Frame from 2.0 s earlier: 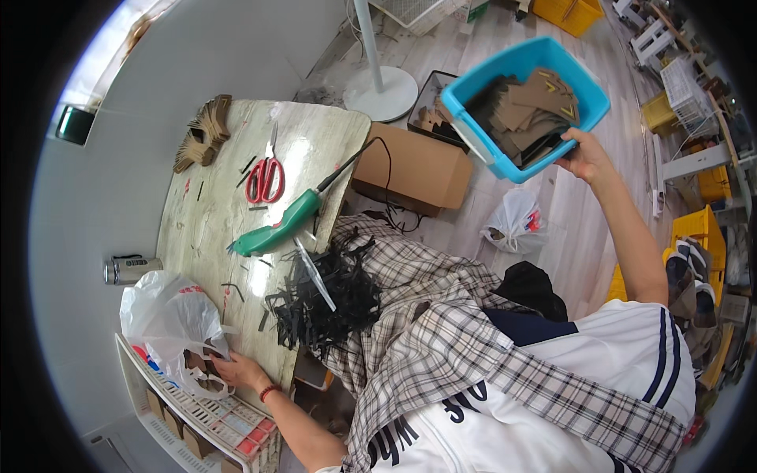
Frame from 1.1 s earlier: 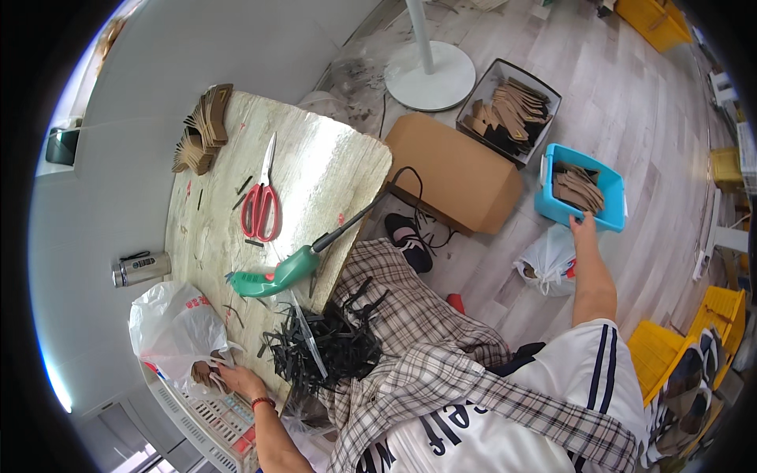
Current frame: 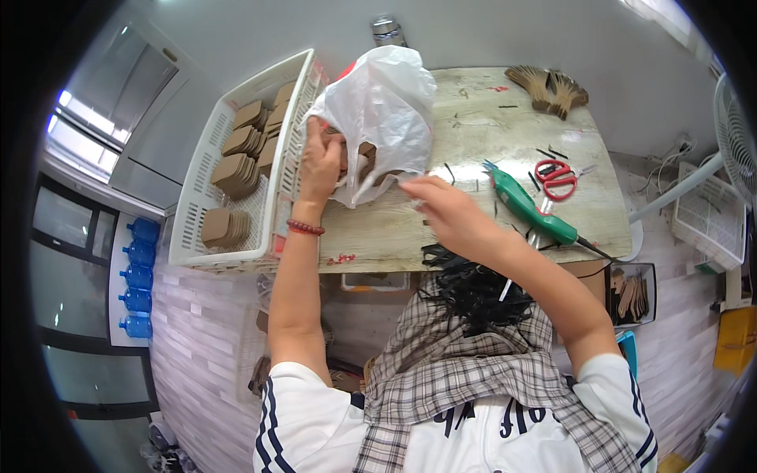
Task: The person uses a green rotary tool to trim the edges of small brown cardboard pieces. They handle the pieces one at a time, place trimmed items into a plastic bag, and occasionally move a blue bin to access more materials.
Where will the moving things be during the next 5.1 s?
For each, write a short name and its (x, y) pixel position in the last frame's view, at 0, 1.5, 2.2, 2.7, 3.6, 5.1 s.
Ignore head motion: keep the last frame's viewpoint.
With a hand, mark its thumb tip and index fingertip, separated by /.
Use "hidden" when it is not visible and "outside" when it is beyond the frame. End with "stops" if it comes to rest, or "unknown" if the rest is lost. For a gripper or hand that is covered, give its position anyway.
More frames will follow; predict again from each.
white plastic bag with red and blue logo: (378, 116) (382, 114) (391, 113) (385, 114) (389, 104) (400, 91)
bunch of brown cardboard pieces: (358, 160) (379, 163) (388, 167) (379, 170) (382, 161) (448, 161)
right hand: (428, 207)/(408, 186) (402, 160)/(411, 162) (432, 152)/(430, 153) (410, 138)/(414, 141) (418, 113)/(413, 117) (418, 123)/(422, 130)

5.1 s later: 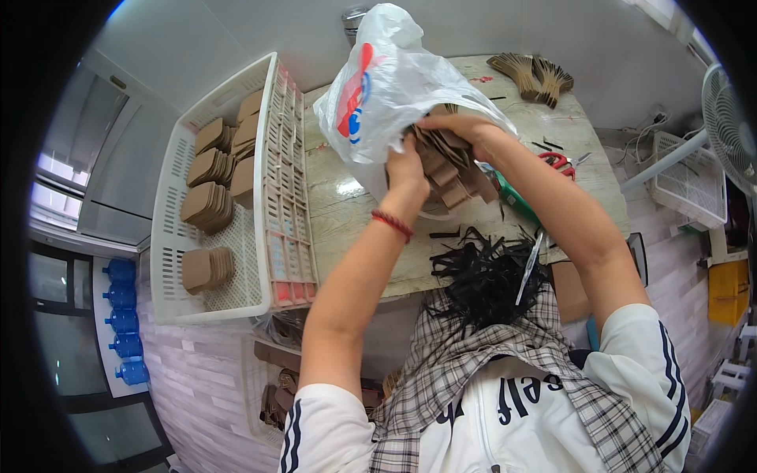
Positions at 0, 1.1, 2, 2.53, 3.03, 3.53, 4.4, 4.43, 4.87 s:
white plastic bag with red and blue logo: (390, 89) (414, 93) (403, 84) stops
green electric cutting tool: (511, 196) hidden hidden (538, 182) (571, 238) (557, 294) (571, 294) stops
bunch of brown cardboard pieces: (450, 163) (434, 180) (437, 140) (435, 157) stops
brown strip with yellow chevron: hidden hidden hidden (404, 161) (377, 183) (486, 255) (526, 259) (526, 260) (522, 271)
left hand: (410, 134)/(408, 129) (358, 160)/(368, 159) (371, 125)/(375, 112) (379, 167)/(375, 163) (355, 184)/(357, 180) (468, 234)/(469, 232) (516, 241)/(514, 242) (517, 242)/(515, 243) (517, 251)/(517, 249)
right hand: (418, 125)/(419, 131) (437, 169)/(447, 168) (467, 104)/(476, 123) (534, 206)/(548, 181) (566, 255)/(571, 243) (552, 310)/(550, 292) (568, 311)/(565, 297) stops

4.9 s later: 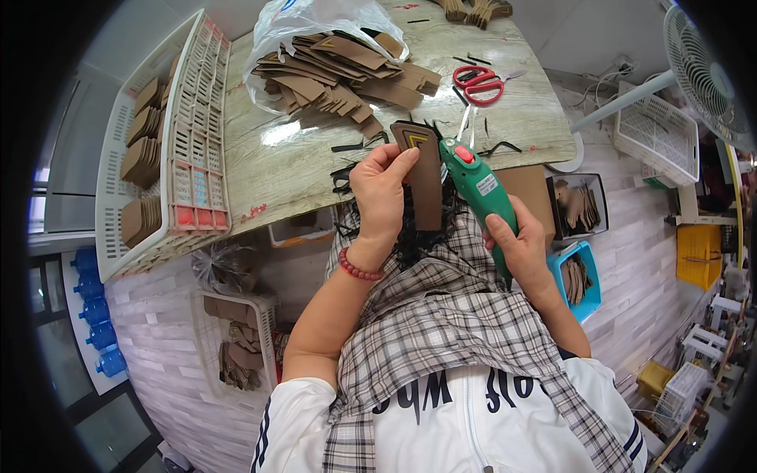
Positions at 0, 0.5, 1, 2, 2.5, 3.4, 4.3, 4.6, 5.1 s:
green electric cutting tool: (483, 192) (482, 191) (482, 191) (483, 202) (478, 187) (469, 198) (463, 190) (479, 183) (467, 186)
brown strip with yellow chevron: (422, 173) (407, 155) (415, 168) (386, 167) (395, 168) (391, 162) (391, 177) (280, 170) (278, 178)
left hand: (412, 149)/(414, 148) (396, 144)/(401, 136) (410, 158)/(413, 154) (394, 153)/(390, 153) (389, 151)/(393, 151) (391, 143)/(383, 139) (391, 158)/(388, 155) (283, 154)/(283, 153) (279, 65)/(277, 72)

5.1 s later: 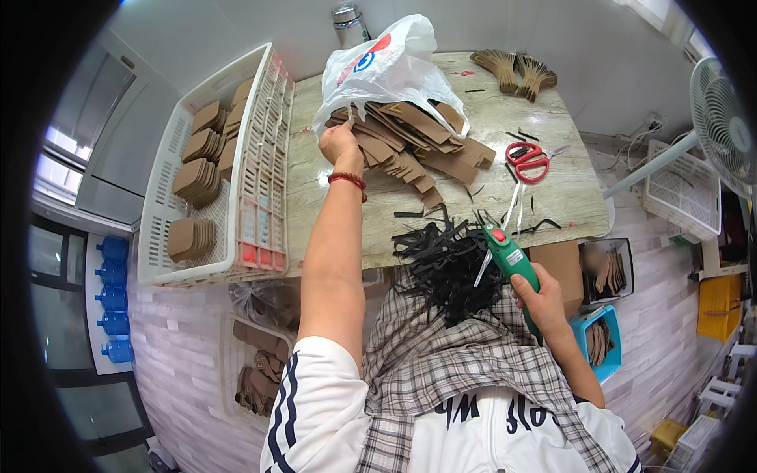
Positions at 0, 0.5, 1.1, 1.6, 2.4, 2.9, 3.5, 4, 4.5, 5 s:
green electric cutting tool: (512, 260) (504, 247) (510, 241) (519, 238) (517, 246) (519, 243) (514, 248) (512, 252) (506, 253) (521, 259)
brown strip with yellow chevron: (367, 140) (429, 198) (473, 201) (488, 217) (472, 209) (475, 221) (452, 223) (445, 224) (443, 229) (347, 220)
brown strip with yellow chevron: hidden (457, 231) (486, 262) stops
left hand: (346, 120)/(344, 126) (408, 171)/(404, 169) (443, 174)/(436, 173) (460, 190)/(457, 189) (452, 188)/(454, 180) (460, 201)/(462, 193) (438, 205)/(443, 199) (437, 200)/(438, 199) (438, 207)/(438, 205) (348, 218)/(334, 202)
right hand: (513, 278)/(515, 273) (507, 268)/(511, 257) (510, 259)/(512, 249) (519, 256)/(519, 248) (517, 266)/(518, 255) (520, 263)/(520, 250) (515, 269)/(517, 253) (514, 275)/(517, 257) (509, 278)/(513, 260) (522, 274)/(523, 266)

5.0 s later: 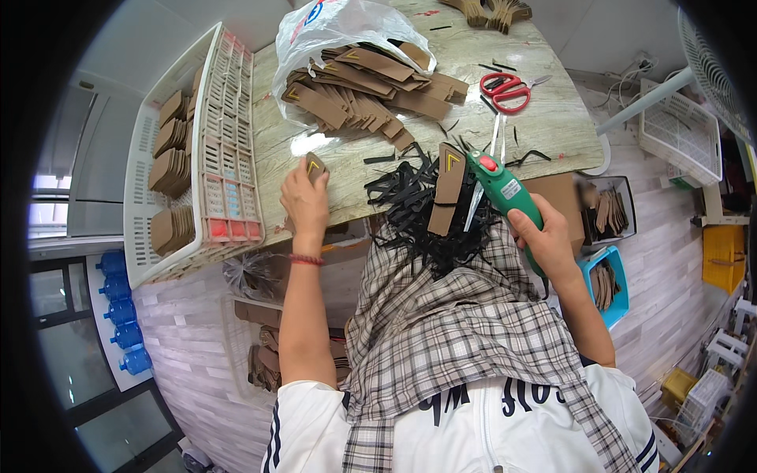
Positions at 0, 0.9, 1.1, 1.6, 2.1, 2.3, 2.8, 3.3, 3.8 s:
green electric cutting tool: (507, 195) (518, 196) (523, 199) (500, 211) (504, 209) (507, 206) (504, 208) stops
brown strip with yellow chevron: (312, 177) (294, 191) stops
brown strip with yellow chevron: (447, 189) (486, 179) (491, 183) (450, 171) (453, 179) (462, 186) (441, 178) (446, 181) (432, 193)
left hand: (319, 176)/(302, 162) (467, 183)/(459, 170) (461, 187)/(457, 179) (416, 151)/(414, 147) (431, 158)/(430, 156) (440, 163)/(441, 162) (426, 161)/(427, 151) (436, 171)/(439, 161) (421, 177)/(424, 170)
right hand: (510, 212)/(511, 203) (518, 215)/(519, 210) (520, 217)/(521, 211) (502, 236)/(506, 221) stops

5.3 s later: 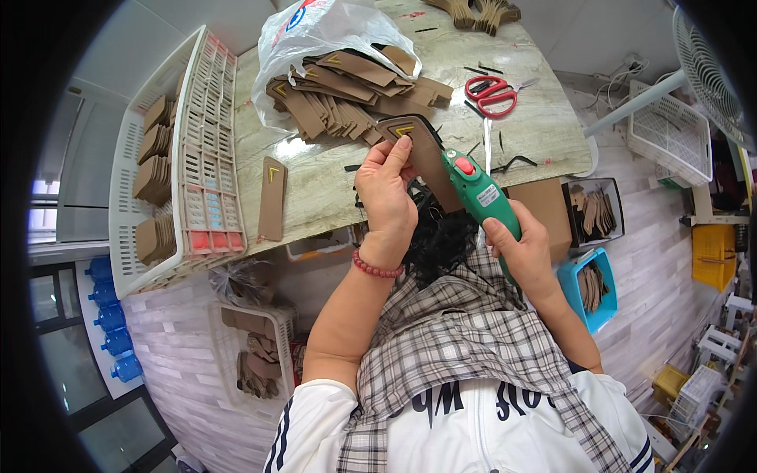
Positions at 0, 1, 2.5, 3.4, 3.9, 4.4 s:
green electric cutting tool: (485, 199) hidden (481, 208) (480, 214) (466, 211) (464, 193)
brown strip with yellow chevron: (426, 160) (409, 167) (352, 137) (258, 198) stops
brown strip with yellow chevron: hidden hidden hidden (299, 106) (312, 101) (362, 152)
left hand: (403, 139)/(404, 138) (406, 154)/(410, 147) (396, 158)/(397, 156) (294, 152)/(301, 150) (301, 96)/(291, 99) (347, 137)/(339, 130)

